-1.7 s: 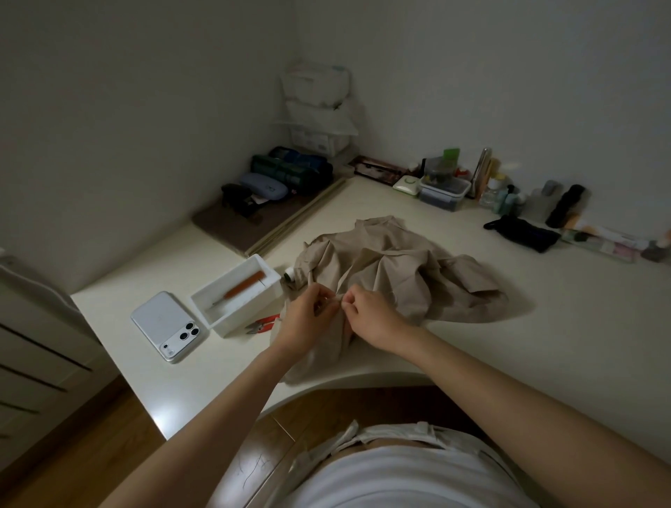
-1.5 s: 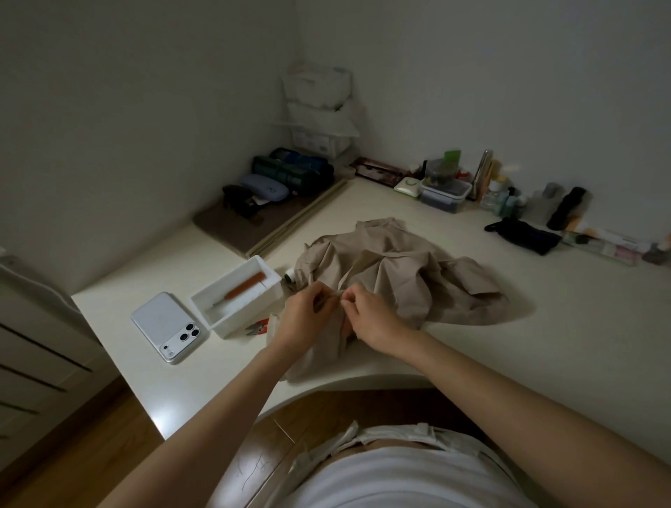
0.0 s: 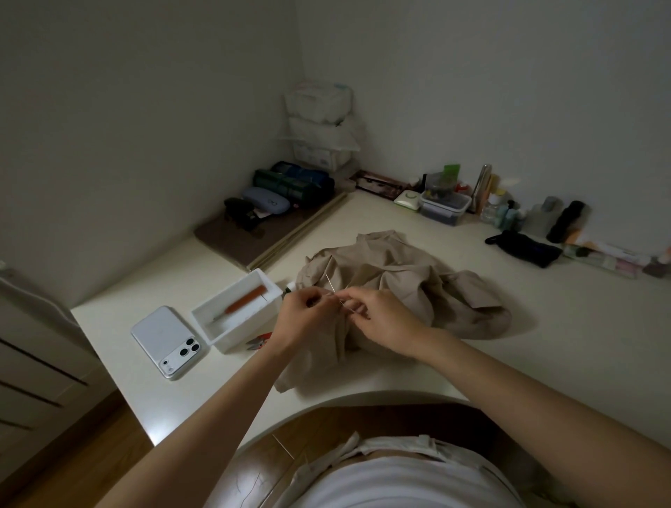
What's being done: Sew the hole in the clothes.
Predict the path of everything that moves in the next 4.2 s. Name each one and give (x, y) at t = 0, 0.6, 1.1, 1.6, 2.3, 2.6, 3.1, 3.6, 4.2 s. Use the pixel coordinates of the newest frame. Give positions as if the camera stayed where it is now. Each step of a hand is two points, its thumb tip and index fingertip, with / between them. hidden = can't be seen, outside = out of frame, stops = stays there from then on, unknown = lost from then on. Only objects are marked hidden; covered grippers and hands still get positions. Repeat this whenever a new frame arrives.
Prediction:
beige shirt: (386, 285) (397, 299) (369, 319) stops
sewing needle with thread: (330, 284) (331, 290) (342, 243) (386, 260) (368, 246) (350, 270) (370, 259) (399, 277) (360, 274)
left hand: (334, 292)/(342, 300) (339, 299)/(342, 305) (325, 332)/(329, 323) (325, 272)/(336, 291) (331, 278)/(339, 293) (338, 277)/(347, 291) (330, 277)/(338, 292) (324, 279)/(333, 296) (337, 279)/(345, 292)
right hand: (347, 311)/(330, 291) (331, 289)/(332, 289) (340, 254)/(339, 256) (391, 259)/(383, 261) (373, 256)/(361, 252) (341, 271)/(334, 287) (353, 276)/(351, 281) (381, 282)/(381, 290) (349, 275)/(341, 280)

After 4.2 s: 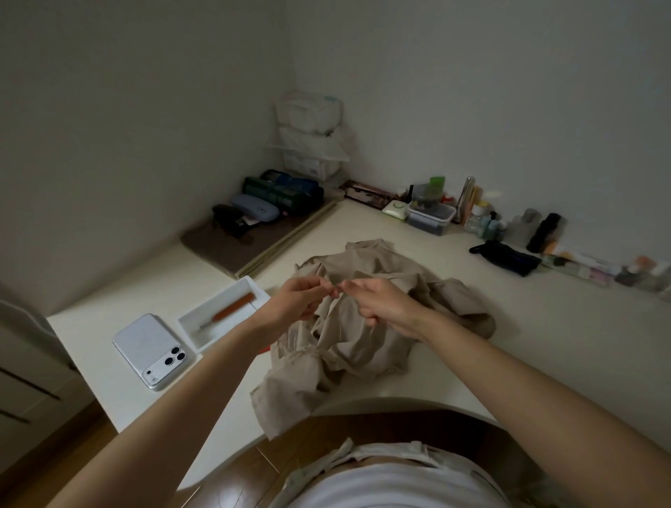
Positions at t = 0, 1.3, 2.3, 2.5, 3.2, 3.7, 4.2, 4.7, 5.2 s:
beige shirt: (359, 327) (370, 301) (372, 303) (372, 296) (364, 320) (363, 309) stops
sewing needle with thread: (351, 281) (338, 324) (367, 325) (365, 306) (339, 277) (382, 226) (397, 254) (357, 331) (346, 356)
left hand: (329, 286)/(336, 299) (304, 298)/(312, 304) (321, 328)/(317, 330) (316, 323)/(315, 322) (320, 356)/(320, 355) (352, 284)/(366, 291) (282, 257)/(293, 265) (321, 358)/(330, 363) (318, 359)/(326, 362)
right hand: (340, 281)/(332, 286) (332, 330)/(333, 334) (363, 327)/(369, 335) (360, 303)/(361, 315) (345, 277)/(332, 287) (383, 238)/(367, 240) (401, 260)/(386, 266) (345, 346)/(350, 343) (342, 368)/(344, 369)

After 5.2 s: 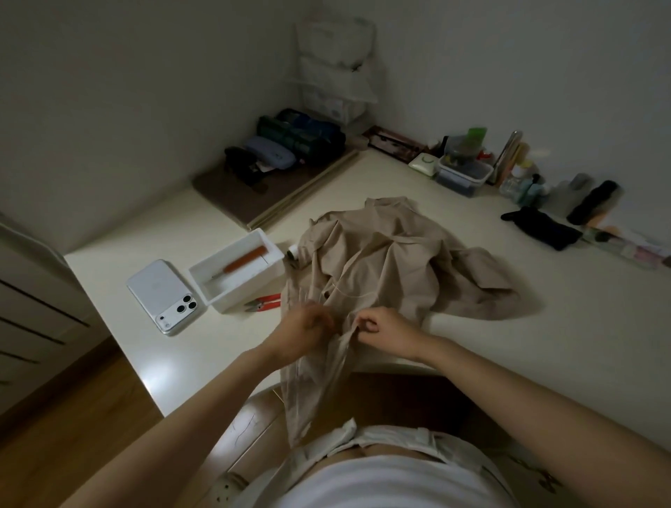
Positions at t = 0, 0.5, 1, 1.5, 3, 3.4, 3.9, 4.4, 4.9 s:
beige shirt: (377, 278) (386, 269) (384, 265) (390, 264) (385, 277) stops
sewing needle with thread: (358, 322) (383, 280) (381, 280) (339, 291) (336, 326) (333, 333) (326, 339) (320, 336) (321, 321)
left hand: (328, 321)/(336, 325) (331, 311)/(337, 301) (309, 285)/(317, 286) (319, 314)/(312, 295) (289, 357)/(301, 354) (301, 361)/(307, 350) (316, 353)/(315, 338) (309, 341)/(313, 334) (314, 323)/(320, 325)
right hand: (352, 332)/(354, 334) (375, 285)/(389, 292) (368, 305)/(378, 280) (337, 295)/(343, 296) (339, 322)/(332, 325) (334, 331)/(329, 330) (327, 335)/(323, 335) (325, 334)/(323, 337) (324, 323)/(318, 326)

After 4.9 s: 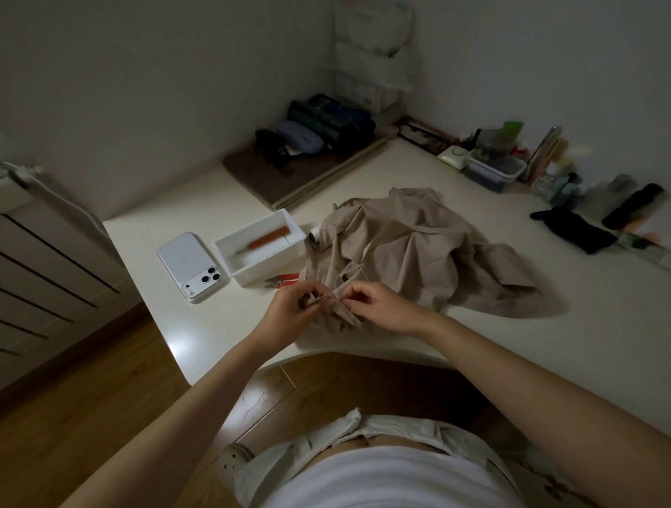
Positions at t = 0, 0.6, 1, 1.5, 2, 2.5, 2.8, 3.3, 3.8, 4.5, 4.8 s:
beige shirt: (404, 261) (409, 262) (412, 262) (413, 256) (408, 249) (386, 256) stops
sewing needle with thread: (338, 300) (337, 281) (335, 253) (332, 252) (337, 219) (370, 169) (424, 157) (436, 191) (370, 183) (414, 181) (385, 180)
left hand: (331, 301)/(337, 303) (333, 280)/(339, 290) (327, 261)/(338, 273) (332, 253)/(336, 268) (333, 237)/(334, 254) (339, 228)/(353, 228) (334, 188)/(354, 202) (328, 156)/(341, 171) (353, 174)/(358, 190) (348, 175)/(353, 181) (361, 187)/(364, 189)
right hand: (340, 302)/(335, 304) (343, 284)/(337, 278) (341, 262)/(335, 249) (334, 260)/(335, 256) (335, 227)/(337, 231) (367, 181)/(362, 185) (420, 168)/(415, 169) (433, 196)/(432, 202) (364, 180)/(360, 200) (387, 195)/(388, 188) (358, 196)/(355, 206)

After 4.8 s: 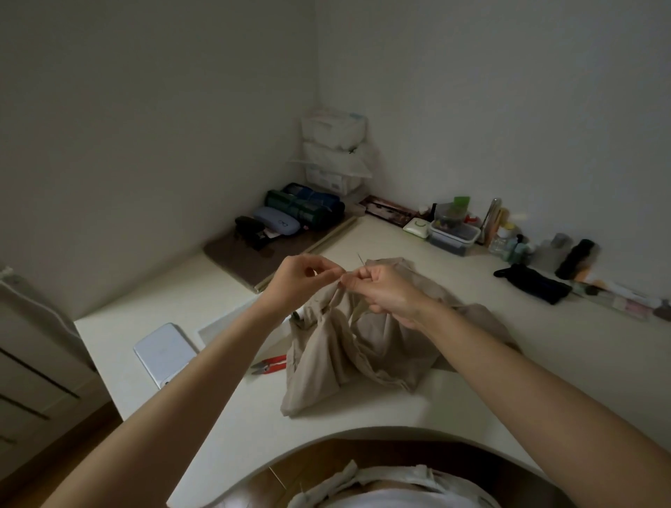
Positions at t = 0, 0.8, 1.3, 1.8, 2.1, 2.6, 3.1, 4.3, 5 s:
beige shirt: (375, 333) (382, 340) (385, 335) (383, 325) (382, 325) (385, 325) (387, 324) (394, 326) (397, 329)
sewing needle with thread: (362, 261) (398, 276) (361, 320) (372, 336) (371, 339) (374, 345) (368, 339) (354, 348) (347, 346)
left hand: (342, 270)/(345, 272) (335, 332)/(320, 337) (327, 341)/(313, 344) (303, 331)/(297, 336) (313, 351)/(306, 342) (310, 334)/(311, 338) (294, 329)/(293, 334) (351, 351)/(350, 361) (340, 344)/(340, 350)
right hand: (340, 278)/(337, 286) (375, 296)/(377, 287) (353, 331)/(358, 336) (363, 342)/(373, 349) (362, 343)/(379, 354) (366, 350)/(386, 359) (362, 342)/(366, 359) (352, 352)/(345, 355) (348, 345)/(350, 351)

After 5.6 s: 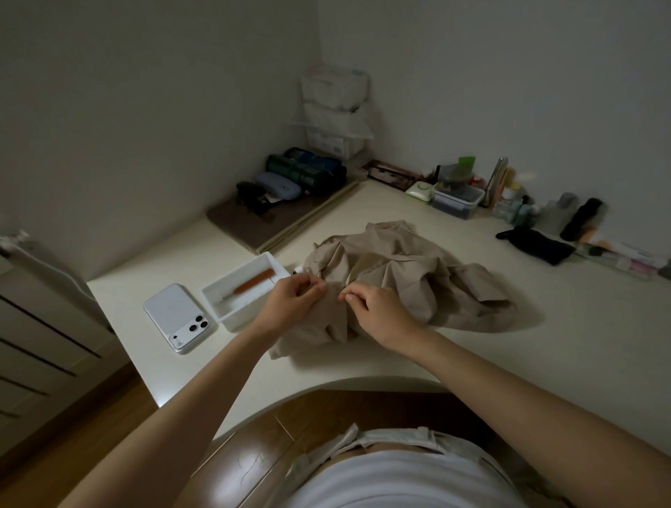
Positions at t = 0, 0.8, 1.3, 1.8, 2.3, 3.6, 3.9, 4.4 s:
beige shirt: (390, 279) (396, 280) (396, 281) (396, 283) (401, 283) (383, 276) (374, 274) (347, 307)
sewing needle with thread: (347, 281) (340, 292) (330, 287) (331, 287) (333, 283) (297, 282) (271, 270) (262, 236)
left hand: (325, 281)/(328, 288) (327, 287)/(331, 289) (325, 287)/(324, 284) (323, 285)/(322, 285) (329, 287)/(333, 286) (293, 284)/(297, 292) (282, 290)/(282, 295) (251, 356)/(261, 332)
right hand: (346, 291)/(336, 294) (344, 294)/(338, 300) (333, 290)/(326, 294) (334, 290)/(326, 295) (335, 282)/(335, 287) (302, 279)/(298, 277) (270, 273)/(267, 272) (263, 245)/(253, 249)

